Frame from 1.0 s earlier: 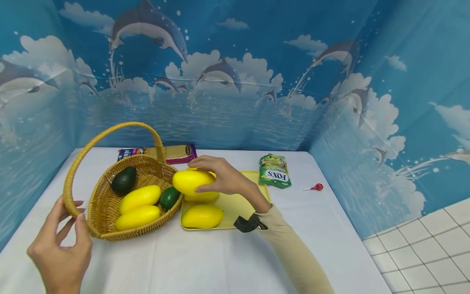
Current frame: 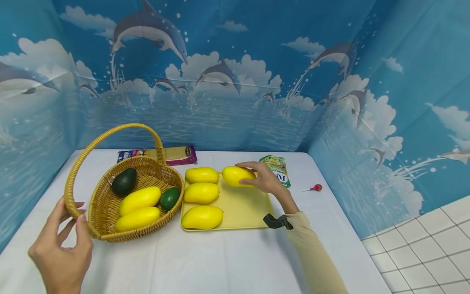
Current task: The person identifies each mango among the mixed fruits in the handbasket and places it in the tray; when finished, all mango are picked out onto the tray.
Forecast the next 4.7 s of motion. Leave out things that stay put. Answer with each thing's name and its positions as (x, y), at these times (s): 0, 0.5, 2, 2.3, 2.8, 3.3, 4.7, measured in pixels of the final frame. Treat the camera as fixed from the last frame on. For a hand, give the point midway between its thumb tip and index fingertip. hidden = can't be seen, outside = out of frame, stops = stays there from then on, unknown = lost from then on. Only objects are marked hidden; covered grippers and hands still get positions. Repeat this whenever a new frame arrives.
right hand: (246, 174) (247, 175) (247, 170) (240, 168) (203, 173) (153, 186) (149, 195)

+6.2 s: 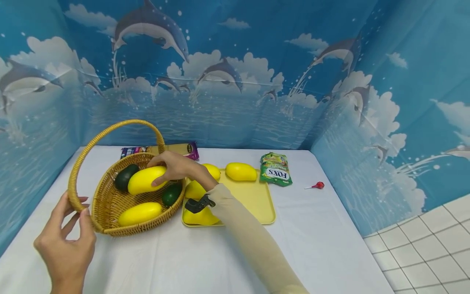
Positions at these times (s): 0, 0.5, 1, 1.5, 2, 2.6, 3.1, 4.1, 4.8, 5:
yellow mango: (148, 180) (153, 179) (169, 182) (195, 179) (224, 181) (242, 189) stops
right hand: (156, 176) (164, 173) (182, 176) (209, 176) (238, 179) (256, 186) (257, 186) (258, 185) (234, 167) (210, 172)

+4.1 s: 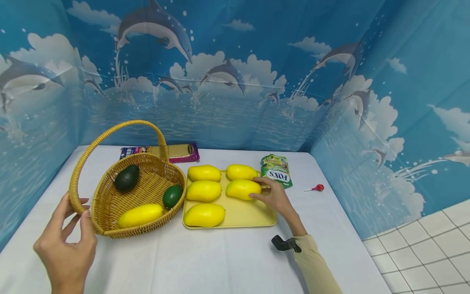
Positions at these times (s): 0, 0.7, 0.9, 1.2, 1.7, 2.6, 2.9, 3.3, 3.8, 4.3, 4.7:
yellow mango: (141, 216) (141, 216) (141, 216) (141, 216) (141, 216) (139, 216) (138, 216) (139, 213) (143, 200) (150, 196) (163, 191)
right hand: (259, 187) (237, 169) (214, 174) (179, 180) (147, 195) (139, 210) (138, 215) (140, 209) (145, 197) (155, 192) (168, 188)

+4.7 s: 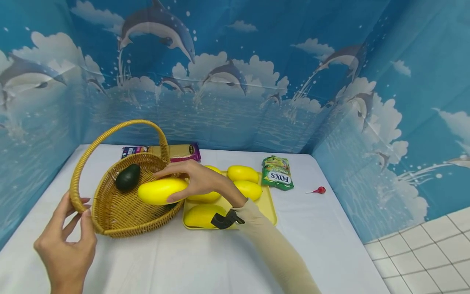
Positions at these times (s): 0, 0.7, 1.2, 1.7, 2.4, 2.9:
yellow mango: (163, 191) (205, 190) (230, 203) (245, 206) (250, 211) (249, 214)
right hand: (168, 189) (214, 189) (239, 202) (254, 205) (259, 210) (258, 213)

